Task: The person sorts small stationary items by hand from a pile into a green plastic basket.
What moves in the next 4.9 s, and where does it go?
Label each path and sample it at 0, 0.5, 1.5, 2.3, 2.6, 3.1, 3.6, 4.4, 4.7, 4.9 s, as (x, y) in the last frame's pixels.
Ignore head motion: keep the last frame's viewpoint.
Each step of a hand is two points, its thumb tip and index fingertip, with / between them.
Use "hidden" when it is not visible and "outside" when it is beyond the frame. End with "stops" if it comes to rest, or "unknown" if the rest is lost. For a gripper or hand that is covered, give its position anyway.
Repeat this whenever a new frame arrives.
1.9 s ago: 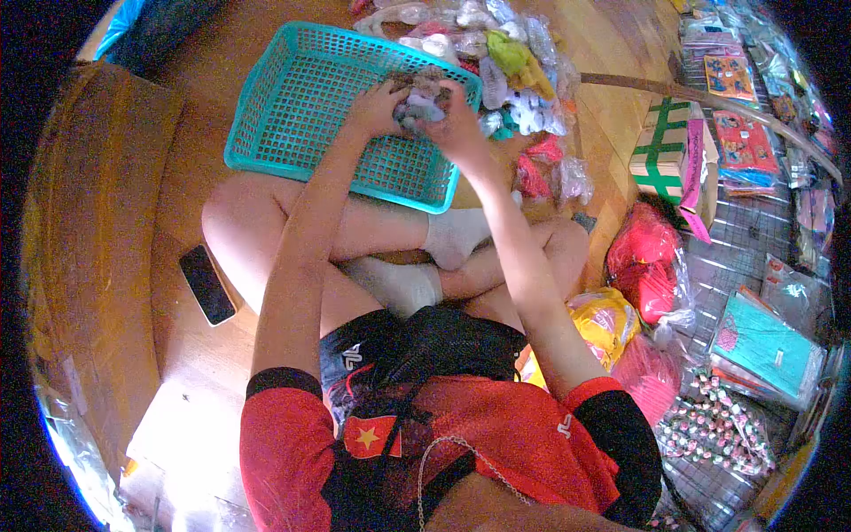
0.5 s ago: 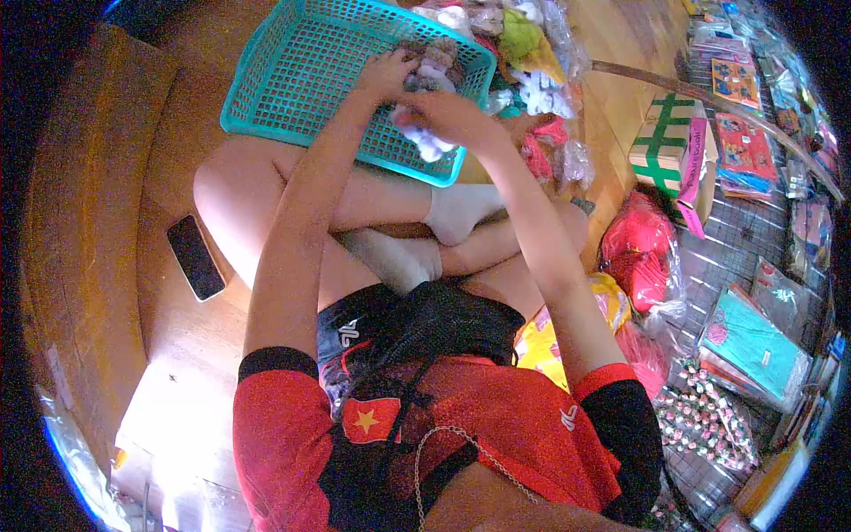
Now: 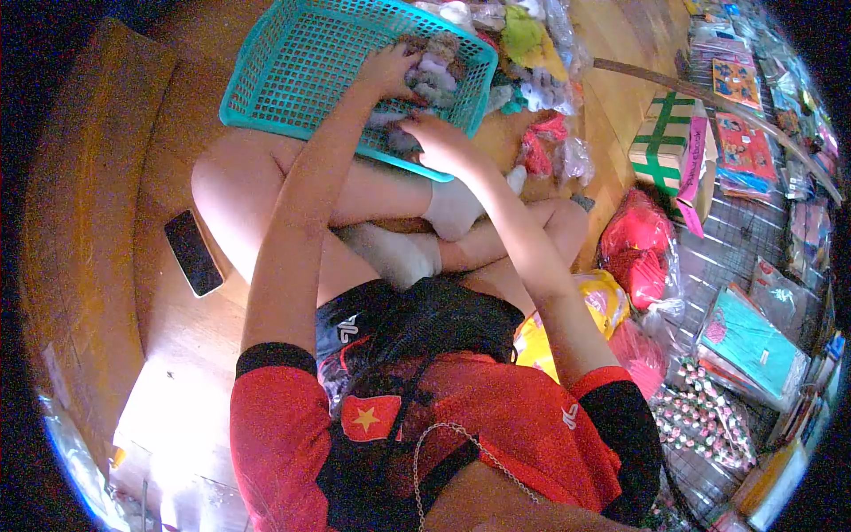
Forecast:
lavender fuzzy bundle: (400, 134) (406, 107) (420, 98) (441, 105) stops
dark green fuzzy bundle: (511, 98) (511, 98) (511, 98) (514, 100) (537, 100) (424, 133) (421, 125) (440, 129) stops
gray fuzzy bundle: (539, 94) (539, 94) (539, 94) (539, 94) (539, 94) (539, 94) (539, 94) (510, 115) (512, 110) (517, 106)
left hand: (410, 100)/(418, 54) (409, 94)/(421, 56) (397, 108)/(415, 68) (404, 115)/(413, 69) (405, 114)/(416, 71) (404, 99)/(414, 72) (392, 107)/(417, 70) (387, 123)/(417, 72) (389, 131)/(418, 71) (391, 137)/(416, 74)
right hand: (420, 152)/(402, 129) (430, 114)/(426, 97) (423, 97)/(437, 76) (515, 109)/(525, 100) (552, 115)/(555, 108) (424, 122)/(424, 111) (423, 119)/(427, 111) (513, 122)/(526, 109) (505, 122)/(524, 106) (514, 116)/(533, 110)

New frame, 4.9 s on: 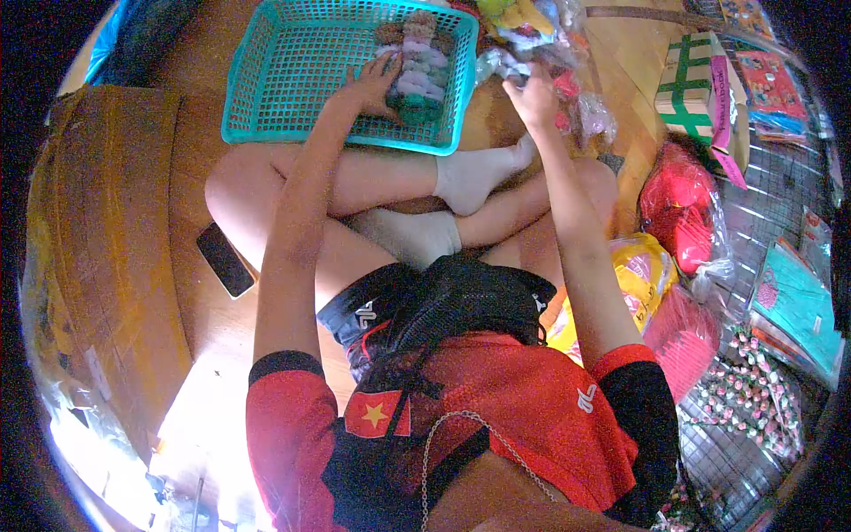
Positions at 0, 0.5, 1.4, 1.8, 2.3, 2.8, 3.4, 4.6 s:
gray fuzzy bundle: (509, 66) (415, 124) (397, 128) (396, 126) (407, 122) (425, 123) stops
left hand: (389, 123)/(400, 58) (390, 111)/(402, 57) (387, 111)/(403, 59) (389, 106)/(402, 57) (385, 125)/(402, 65) (389, 106)/(395, 68) (395, 62)/(390, 39) (523, 49)/(535, 39)
right hand: (508, 77)/(528, 69) (429, 132)/(426, 105) (409, 123)/(419, 114) (422, 118)/(421, 105) (415, 109)/(422, 81) (435, 101)/(438, 79) (456, 109)/(465, 77) (470, 127)/(481, 89)

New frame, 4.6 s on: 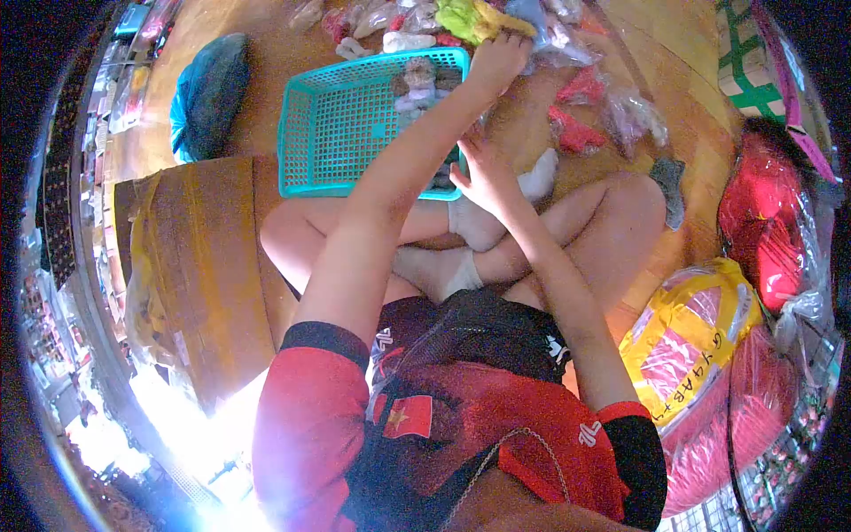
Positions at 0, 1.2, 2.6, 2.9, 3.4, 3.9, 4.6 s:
green plastic basket: (378, 125) (378, 125) (378, 125) (378, 125) (409, 123) (412, 121) (430, 120)
pale blue-gray fuzzy bundle: (535, 51) (384, 99) (416, 99) (405, 101) stops
white fuzzy bundle: hidden hidden (355, 43) (355, 43) (355, 43) (376, 34) (330, 53)
left hand: (512, 63)/(521, 48) (378, 111)/(368, 94) (418, 113)/(390, 95) (380, 119)/(369, 105) (310, 134)/(313, 137) (311, 134)/(319, 136) (278, 120)/(276, 111)
right hand: (456, 166)/(456, 126) (449, 165)/(434, 124) (505, 140)/(476, 103) (504, 139)/(479, 102) (344, 71)/(350, 50) (373, 58)/(384, 44) (336, 44)/(338, 49)

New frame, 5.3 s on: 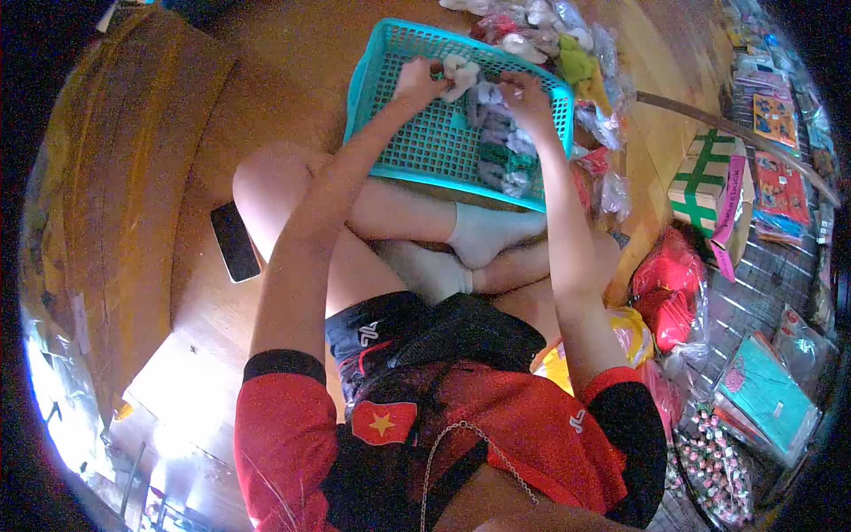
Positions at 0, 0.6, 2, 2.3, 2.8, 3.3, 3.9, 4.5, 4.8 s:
mustard yellow fuzzy bundle: (592, 88) (592, 88) (592, 88) (594, 87) (590, 111) (480, 147) stops
right hand: (500, 85)/(506, 78) (479, 105)/(496, 89) (620, 145)/(633, 136) (587, 100)/(610, 82) (584, 118)/(603, 110) (487, 155)/(498, 139) (494, 163)/(508, 149) (480, 151)/(483, 144) (492, 166)/(498, 133)

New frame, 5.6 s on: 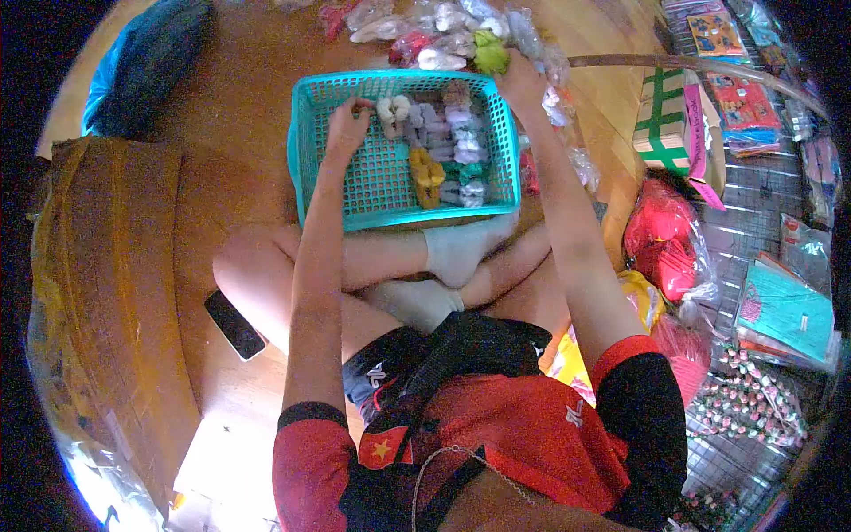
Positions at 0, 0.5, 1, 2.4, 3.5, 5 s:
pale blue-gray fuzzy bundle: (422, 121) (422, 121) (422, 121) (422, 121) (478, 157) (483, 161)
white fuzzy bundle: (394, 113) (394, 113) (394, 113) (391, 108) (285, 104) (252, 171)
lime green fuzzy bundle: (491, 55) (471, 101) (402, 174) (413, 180) (413, 180) (421, 101)
left hand: (367, 110)/(368, 105) (374, 103)/(376, 100) (406, 171)/(388, 146) (433, 125)/(401, 92) (294, 119)/(279, 102) (390, 110)/(406, 97)
right hand: (489, 71)/(512, 50) (479, 115)/(482, 103) (422, 171)/(429, 142) (428, 186)/(436, 162) (470, 163)/(480, 154) (474, 168)/(487, 158)

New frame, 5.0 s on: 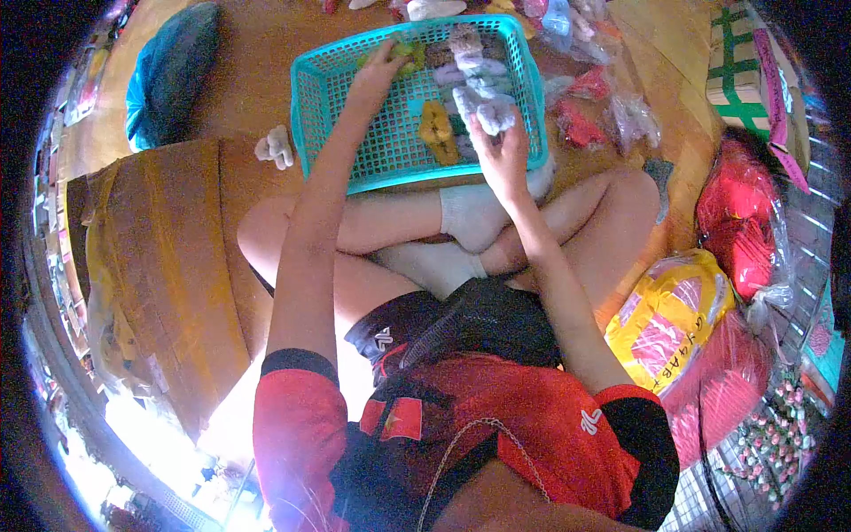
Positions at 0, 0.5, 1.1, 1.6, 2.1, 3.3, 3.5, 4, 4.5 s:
pale blue-gray fuzzy bundle: (487, 110) (475, 100) (394, 78) stops
mustard yellow fuzzy bundle: (437, 132) (437, 132) (437, 132) (437, 132) (437, 132) (401, 94) (412, 91) (415, 88) (418, 88)
left hand: (389, 70)/(405, 53) (379, 79)/(374, 61) (376, 78)/(373, 61) (378, 76)/(369, 54) (388, 82)/(379, 57) (389, 81)/(379, 54) (389, 89)/(380, 60) (400, 101)/(378, 61) (398, 100)/(372, 59)
right hand: (472, 120)/(490, 106) (450, 105)/(475, 94) (399, 93)/(412, 68) (400, 88)/(409, 66) (405, 89)/(416, 70) (421, 96)/(414, 77) (427, 88)/(421, 72) (427, 102)/(425, 83) (458, 29)/(458, 17)

